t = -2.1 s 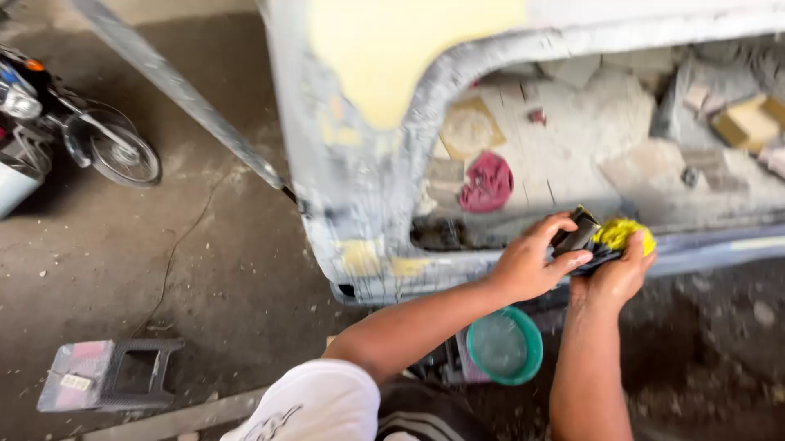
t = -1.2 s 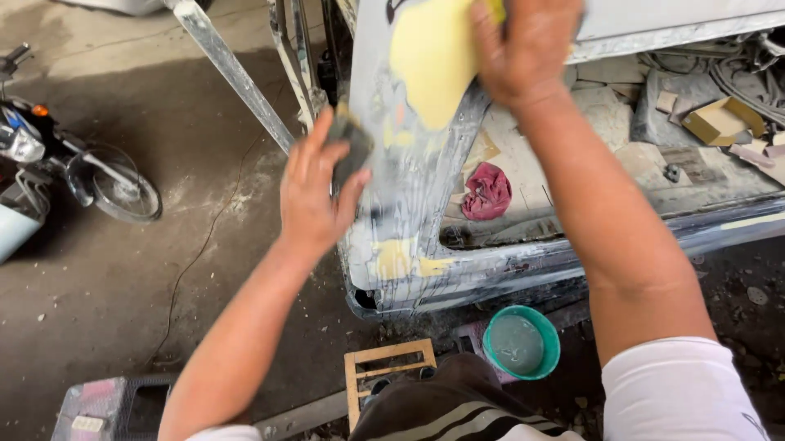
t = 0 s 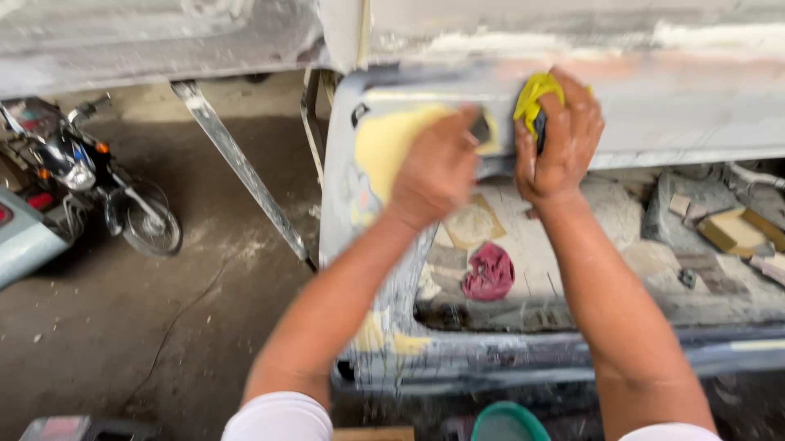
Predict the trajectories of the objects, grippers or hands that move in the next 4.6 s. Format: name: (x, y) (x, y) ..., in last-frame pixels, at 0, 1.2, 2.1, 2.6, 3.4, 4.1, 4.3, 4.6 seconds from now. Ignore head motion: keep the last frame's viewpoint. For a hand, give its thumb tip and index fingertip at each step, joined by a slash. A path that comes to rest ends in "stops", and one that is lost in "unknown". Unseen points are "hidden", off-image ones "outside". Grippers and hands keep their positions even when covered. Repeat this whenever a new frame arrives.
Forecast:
dark sandpaper block: (473, 127) (379, 131) (429, 97) (462, 100) (434, 98) (439, 157) (394, 133) (396, 210)
yellow and dark gray rag bundle: (538, 103) (553, 70) (487, 45) (488, 48) (486, 53) (490, 51) (478, 48) (466, 56)
left hand: (456, 152)/(453, 136) (407, 152)/(399, 140) (424, 123)/(416, 108) (445, 127)/(439, 107) (448, 128)/(441, 108) (427, 171)/(418, 154) (405, 153)/(395, 134) (401, 211)/(399, 198)
right hand: (520, 125)/(539, 97) (548, 81)/(561, 53) (472, 47)/(476, 37) (481, 48)/(481, 28) (480, 55)/(478, 38) (482, 57)/(486, 43) (474, 59)/(477, 46) (461, 68)/(464, 51)

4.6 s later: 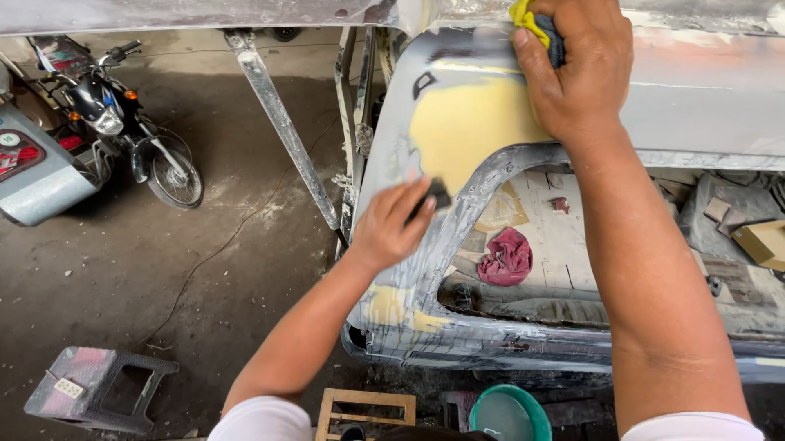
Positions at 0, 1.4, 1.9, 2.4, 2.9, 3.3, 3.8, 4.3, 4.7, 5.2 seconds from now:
dark sandpaper block: (430, 197) (454, 221) (459, 171) (460, 131) (458, 121) (448, 187) (444, 162) (417, 148) (396, 197) (395, 199)
yellow and dark gray rag bundle: (537, 29) (516, 46) (518, 48) (509, 66) (513, 79) (512, 76) (512, 78) (480, 115) (456, 181) (451, 184)
left hand: (436, 198)/(435, 185) (439, 220)/(436, 212) (442, 187)/(437, 180) (445, 166)/(447, 152) (449, 159)/(449, 144) (439, 203)/(436, 193) (437, 180)/(433, 173) (427, 175)/(418, 160) (411, 202)/(401, 189) (410, 207)/(398, 195)
right hand: (530, 44)/(536, 24) (505, 58)/(508, 41) (503, 62)/(513, 43) (496, 89)/(507, 57) (504, 98)/(512, 74) (505, 99)/(505, 77) (501, 105)/(502, 80) (467, 141)/(470, 117) (442, 198)/(445, 182) (439, 201)/(444, 186)

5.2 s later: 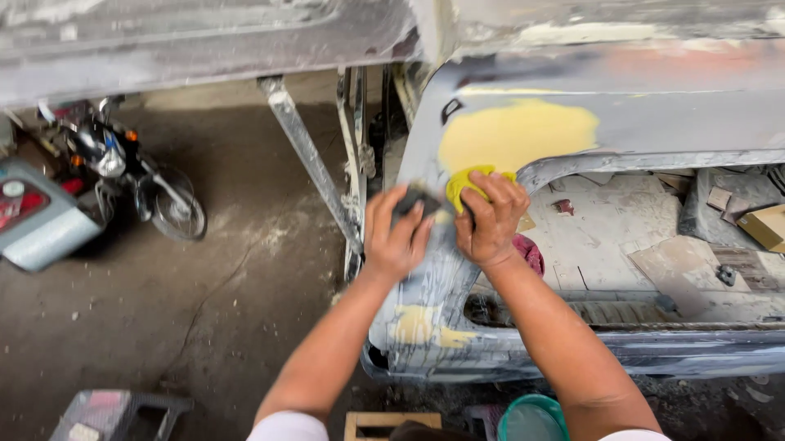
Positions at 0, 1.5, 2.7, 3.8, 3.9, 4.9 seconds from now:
dark sandpaper block: (417, 206) (421, 145) (405, 182) (556, 107) (471, 110) (609, 96)
yellow and dark gray rag bundle: (471, 189) (457, 204) (393, 223) (438, 147) (434, 147) (415, 152)
left hand: (431, 213)/(420, 202) (435, 166)/(422, 155) (408, 230)/(386, 196) (450, 164)/(423, 129) (443, 159)/(415, 128) (428, 161)/(400, 132)
right hand: (460, 206)/(464, 191) (446, 214)/(446, 205) (408, 196)/(413, 192) (523, 125)/(547, 109) (480, 132)/(493, 109) (564, 108)/(589, 92)

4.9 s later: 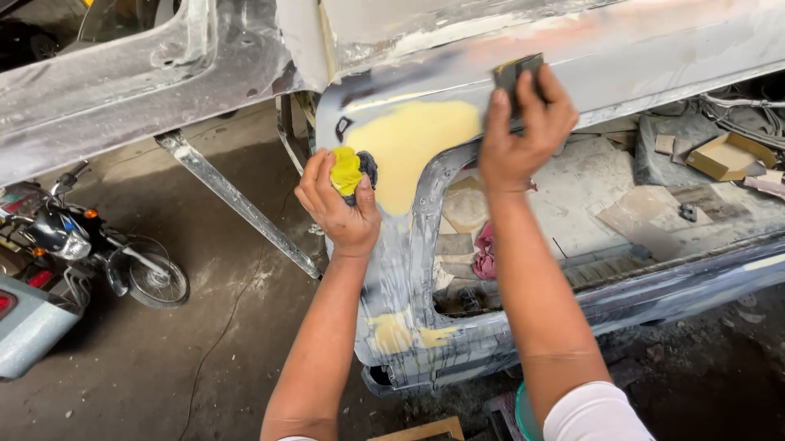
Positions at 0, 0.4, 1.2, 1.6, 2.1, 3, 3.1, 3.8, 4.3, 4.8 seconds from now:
dark sandpaper block: (519, 81) (450, 89) (368, 127) (416, 102) (474, 102) (542, 96) (552, 96) (554, 93) (516, 98) (446, 146)
yellow and dark gray rag bundle: (352, 172) (352, 167) (347, 171) (347, 173) (346, 175) (379, 145) (374, 144) (381, 157) stops
left hand: (367, 177)/(333, 156) (360, 170)/(332, 152) (356, 172)/(329, 153) (356, 173)/(327, 154) (355, 174)/(327, 156) (388, 155)/(385, 124) (394, 156)/(384, 125) (401, 167)/(378, 135) stops
right hand: (482, 100)/(500, 81) (421, 121)/(432, 99) (385, 137)/(384, 119) (403, 140)/(403, 116) (473, 120)/(486, 101) (505, 122)/(519, 107) (518, 118)/(536, 100) (511, 116)/(525, 103) (492, 127)/(509, 108) (468, 147)/(480, 128)

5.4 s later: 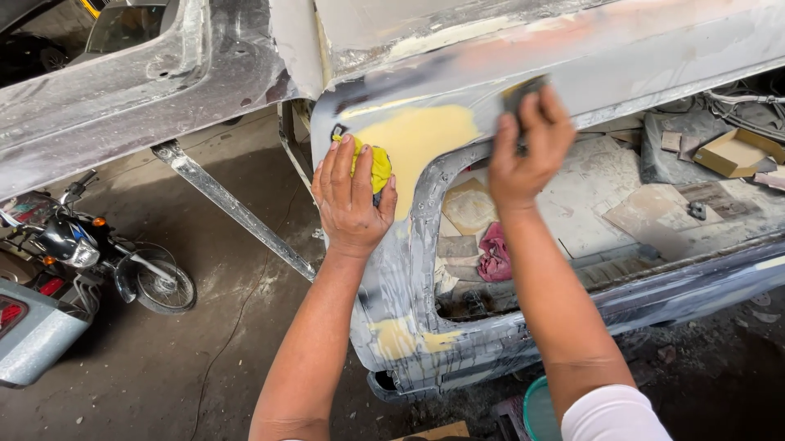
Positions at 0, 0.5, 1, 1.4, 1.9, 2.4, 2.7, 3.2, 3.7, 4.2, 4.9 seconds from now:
dark sandpaper block: (525, 100) (429, 152) (504, 104) (529, 92) (444, 122) (441, 144) (460, 140) (525, 87) (545, 96) (621, 86) (374, 208)
yellow and dark gray rag bundle: (372, 168) (370, 169) (372, 173) (369, 171) (370, 180) (368, 183) (367, 182) (370, 185) (456, 100) (559, 72) (347, 225)
left hand: (390, 177)/(365, 148) (389, 178)/(365, 151) (390, 181)/(367, 153) (389, 182)/(362, 154) (388, 188)/(362, 162) (386, 192)/(362, 166) (386, 193)/(361, 168) (387, 195)/(363, 170) (458, 115)/(447, 75) (537, 81)/(547, 47) (367, 232)/(340, 213)
right hand: (486, 126)/(501, 107) (455, 150)/(464, 131) (482, 129)/(494, 118) (495, 119)/(507, 100) (456, 134)/(466, 118) (441, 164)/(446, 145) (476, 144)/(485, 125) (476, 118)/(486, 101) (531, 111)/(554, 90) (603, 91)/(627, 73) (391, 196)/(376, 187)

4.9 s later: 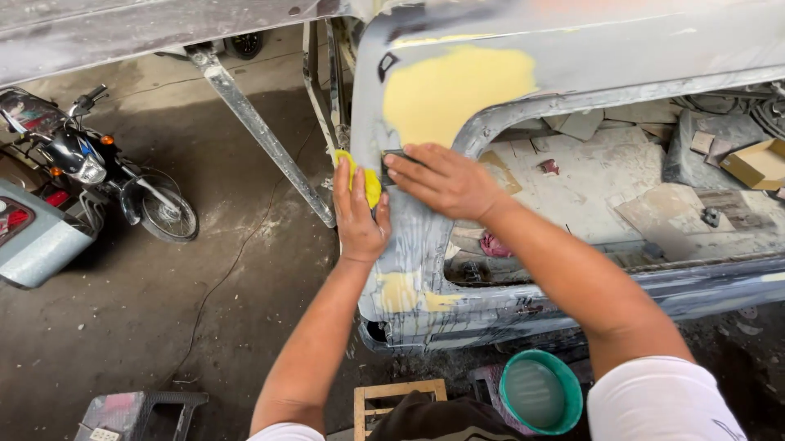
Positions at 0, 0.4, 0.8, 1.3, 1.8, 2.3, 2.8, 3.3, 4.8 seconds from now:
dark sandpaper block: (397, 167) (380, 128) (366, 126) (363, 100) (337, 182) (387, 88) (381, 187) (427, 102) (408, 207)
yellow and dark gray rag bundle: (364, 183) (364, 210) (363, 214) (360, 220) (360, 218) (361, 222) (360, 218) (358, 182) (350, 149)
left hand: (383, 192)/(360, 168) (382, 214)/(356, 193) (382, 221)/(353, 200) (378, 225)/(346, 203) (380, 224)/(347, 203) (378, 225)/(348, 204) (376, 223)/(347, 203) (376, 189)/(344, 163) (367, 158)/(332, 130)
right hand: (417, 157)/(404, 145) (399, 145)/(383, 125) (385, 157)/(360, 142) (375, 139)/(359, 116) (361, 180)/(336, 161) (387, 146)/(370, 123) (410, 187)/(389, 171) (428, 139)/(418, 132) (406, 206)/(413, 194)

